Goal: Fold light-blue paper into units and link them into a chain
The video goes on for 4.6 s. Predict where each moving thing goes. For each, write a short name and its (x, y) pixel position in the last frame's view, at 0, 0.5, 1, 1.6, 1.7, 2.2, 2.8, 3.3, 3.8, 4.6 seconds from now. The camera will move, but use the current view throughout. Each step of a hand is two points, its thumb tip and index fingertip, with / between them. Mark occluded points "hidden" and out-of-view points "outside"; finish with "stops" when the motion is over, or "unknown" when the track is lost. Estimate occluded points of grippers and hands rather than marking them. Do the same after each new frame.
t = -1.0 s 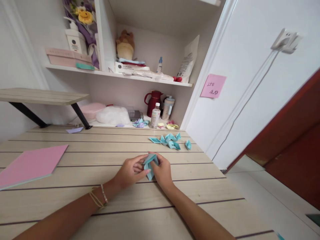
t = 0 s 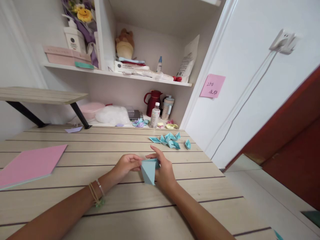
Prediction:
light-blue folded paper square: (149, 171) (146, 161) (147, 163) (146, 162) (145, 164) (146, 168) (143, 169) (147, 165) (146, 160) (154, 147)
left hand: (143, 162)/(143, 162) (139, 156)/(138, 156) (143, 162)/(142, 156) (144, 164)/(141, 157) (144, 164)/(141, 157) (144, 165)/(142, 160) (141, 158)/(141, 160) (144, 162)/(142, 164) (143, 160)/(144, 159) (135, 151)/(140, 151)
right hand: (151, 166)/(151, 148) (150, 161)/(150, 154) (155, 157)/(151, 154) (152, 160)/(152, 153) (151, 161)/(151, 154) (151, 160)/(150, 155) (152, 162)/(151, 162) (154, 162)/(155, 162) (154, 164)/(153, 163) (160, 154)/(159, 154)

